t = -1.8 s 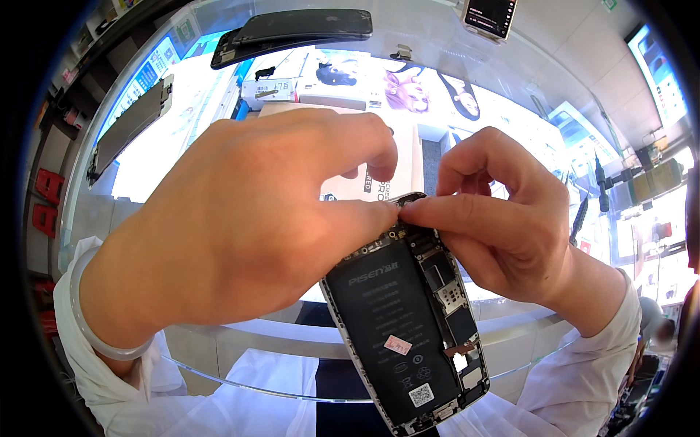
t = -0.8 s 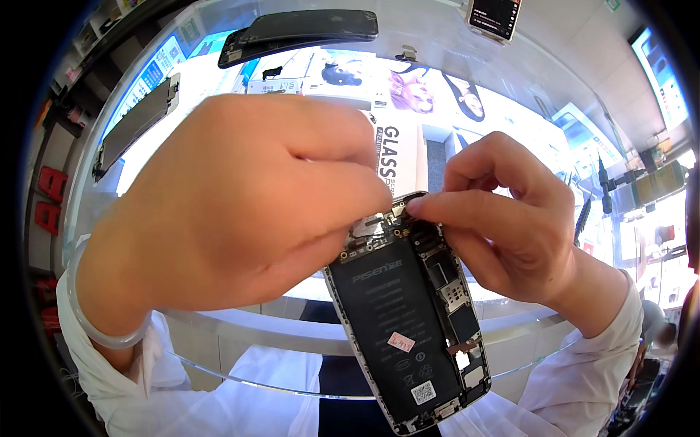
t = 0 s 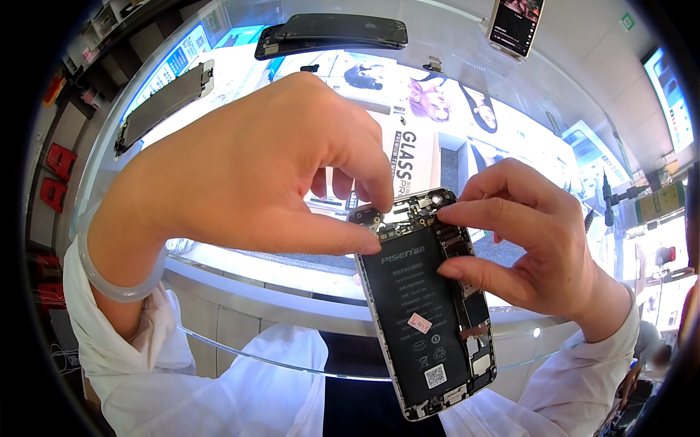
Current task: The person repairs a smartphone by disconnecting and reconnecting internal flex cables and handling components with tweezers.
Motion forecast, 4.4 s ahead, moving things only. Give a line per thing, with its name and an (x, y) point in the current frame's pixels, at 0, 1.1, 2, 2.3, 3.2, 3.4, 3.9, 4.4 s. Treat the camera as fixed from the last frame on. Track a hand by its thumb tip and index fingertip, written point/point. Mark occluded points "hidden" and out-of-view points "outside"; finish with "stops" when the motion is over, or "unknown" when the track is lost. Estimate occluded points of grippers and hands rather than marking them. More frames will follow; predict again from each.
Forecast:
metal tweezers: hidden hidden (560, 222) (560, 222) (560, 222) (560, 222) (582, 225) (501, 256)
left hand: (350, 247)/(373, 216) (350, 236)/(353, 220) (363, 222)/(366, 212) (376, 218)/(368, 210) (339, 262)/(353, 247) (325, 253)/(345, 242) (368, 214)/(371, 203) (361, 219)/(373, 208)
right hand: (445, 275)/(451, 219) (454, 327)/(444, 221) (430, 266)/(401, 226) (428, 267)/(398, 223) (514, 197)/(492, 188) (578, 206)/(554, 195) (570, 205)/(577, 204) (531, 259)/(543, 237)

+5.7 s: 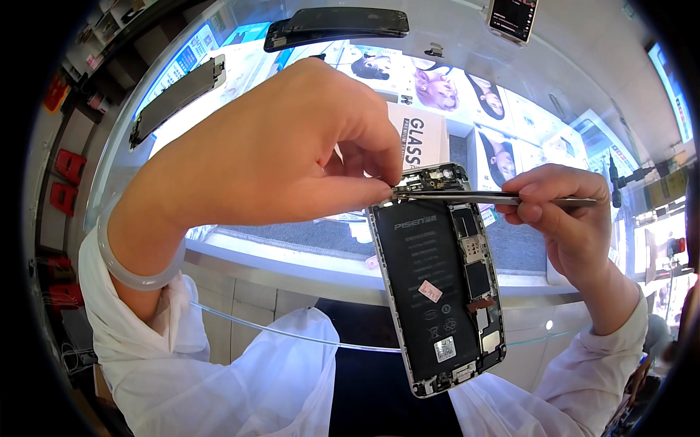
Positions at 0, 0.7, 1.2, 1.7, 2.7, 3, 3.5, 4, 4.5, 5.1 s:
metal tweezers: (494, 198) (494, 199) (490, 206) (590, 149) (520, 218) (523, 220) (528, 238) (524, 251) (528, 256) (559, 239)
left hand: (370, 192)/(385, 185) (371, 197)/(392, 188) (374, 194)/(387, 189) (364, 189)/(408, 195) (356, 190)/(406, 190) (368, 200)/(411, 191) (381, 203)/(410, 187) (383, 200)/(408, 186) (383, 201)/(408, 186) (379, 194)/(403, 184)
right hand: (520, 214)/(518, 196) (518, 211)/(512, 185) (514, 229)/(512, 211) (630, 191)/(616, 176) (496, 290)/(476, 241) (496, 283)/(478, 245) (489, 302)/(491, 274) (484, 300)/(493, 279) (492, 294)/(494, 280) (534, 297)/(526, 268)

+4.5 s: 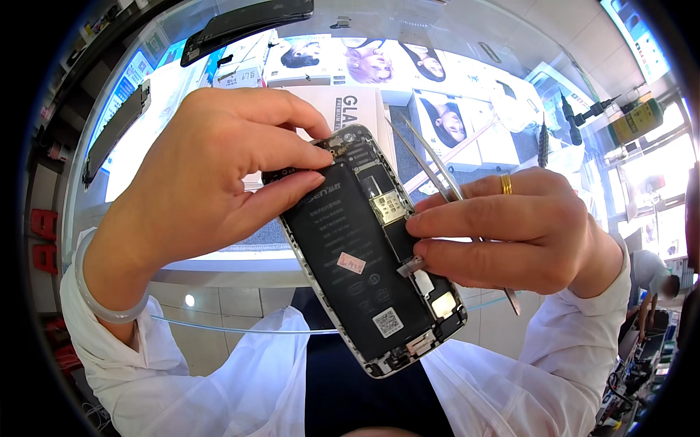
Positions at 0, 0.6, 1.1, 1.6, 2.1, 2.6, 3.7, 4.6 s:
metal tweezers: (464, 208) (484, 176) (538, 205) (532, 203) (524, 182) (516, 180) (527, 257) (527, 267)
left hand: (299, 181)/(320, 161) (295, 175)/(315, 160) (339, 248)/(375, 208) (356, 252)/(394, 223) (364, 250)/(394, 225) (364, 248)/(393, 222) (362, 248)/(386, 220) (362, 260)/(381, 238)
right hand: (440, 257)/(436, 242) (481, 253)/(468, 221) (516, 226)/(518, 198) (504, 229)/(499, 212) (497, 201)/(488, 191) (505, 187)/(486, 186) (505, 268)/(502, 267) (503, 276)/(498, 280)

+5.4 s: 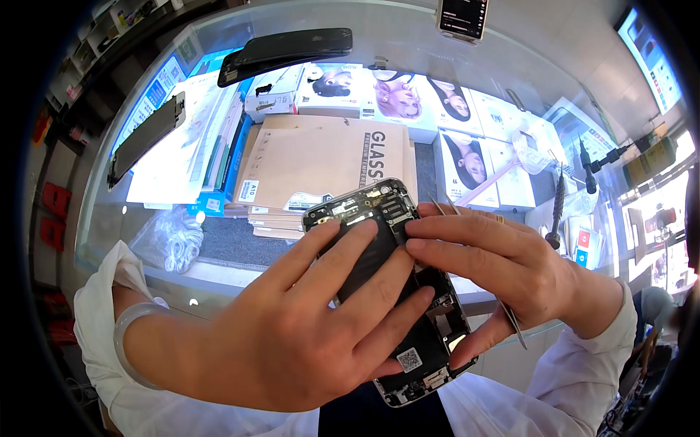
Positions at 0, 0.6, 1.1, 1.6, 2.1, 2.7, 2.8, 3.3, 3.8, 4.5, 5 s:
metal tweezers: (488, 271) (477, 259) (472, 259) (474, 261) (473, 260) (475, 258) (480, 244) (478, 234) (472, 228) (451, 220) (476, 211)
left hand: (397, 368)/(408, 298) (322, 239)/(335, 219) (313, 231)/(326, 216) (319, 230)/(329, 215) (319, 227)/(323, 216) (318, 222)/(324, 213) (318, 223)/(327, 214) (318, 227)/(318, 217) (311, 224)/(349, 212) (310, 230)/(346, 216) (318, 237)/(349, 212)
right hand: (445, 360)/(426, 246) (435, 359)/(417, 251) (433, 360)/(415, 251) (433, 361)/(419, 248) (434, 361)/(415, 248) (449, 370)/(424, 249) (511, 375)/(459, 248) (447, 251)/(421, 224) (432, 262)/(417, 215) (413, 257)/(397, 211) (446, 220)/(424, 201)

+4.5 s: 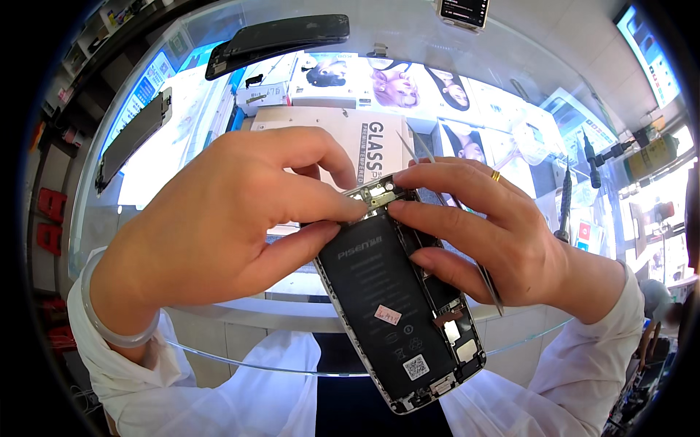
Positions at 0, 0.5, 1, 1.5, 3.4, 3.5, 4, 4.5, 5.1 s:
metal tweezers: (460, 219) (486, 209) (483, 214) (485, 217) (497, 230) (496, 225) (492, 234) stops
left hand: (309, 232)/(347, 216) (318, 240)/(351, 212) (329, 242)/(376, 208) (324, 246)/(367, 210) (314, 242)/(341, 219) (317, 242)/(345, 218) (321, 249)/(351, 221) stops
right hand: (420, 258)/(403, 211) (454, 218)/(431, 198) (445, 232)/(425, 207) (445, 239)/(430, 214) (464, 227)/(439, 215) (468, 224)/(445, 210) (450, 234)/(454, 223) (437, 237)/(458, 215) (437, 241)/(446, 221)

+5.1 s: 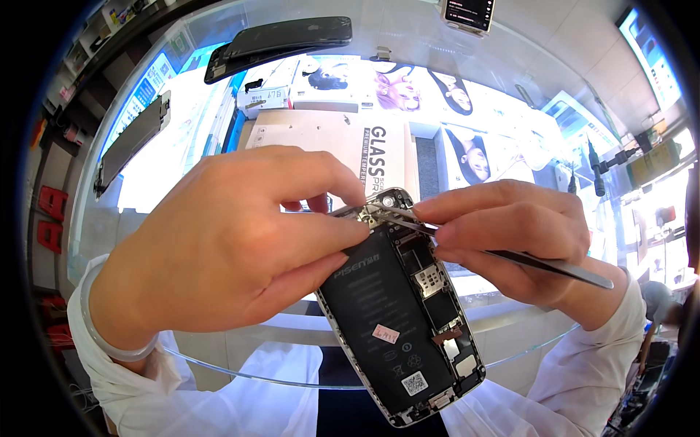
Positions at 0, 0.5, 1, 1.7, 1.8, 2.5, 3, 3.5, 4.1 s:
metal tweezers: (492, 248) (494, 251) (488, 266) (498, 255) (500, 252) (501, 245) (500, 231) stops
left hand: (318, 260)/(352, 234) (315, 258)/(348, 236) (316, 260)/(347, 238) (316, 262)/(346, 235) (316, 261)/(348, 235) (317, 260)/(354, 221) (315, 259)/(352, 220) (321, 257)/(353, 217) (320, 260)/(358, 221)
right hand: (440, 254)/(450, 236) (453, 249)/(450, 246) (440, 262)/(428, 252) (447, 250)/(440, 238) (450, 246)/(441, 235) (452, 238)/(440, 229) (451, 234)/(440, 222) (455, 229)/(444, 217) (450, 232)/(440, 220)

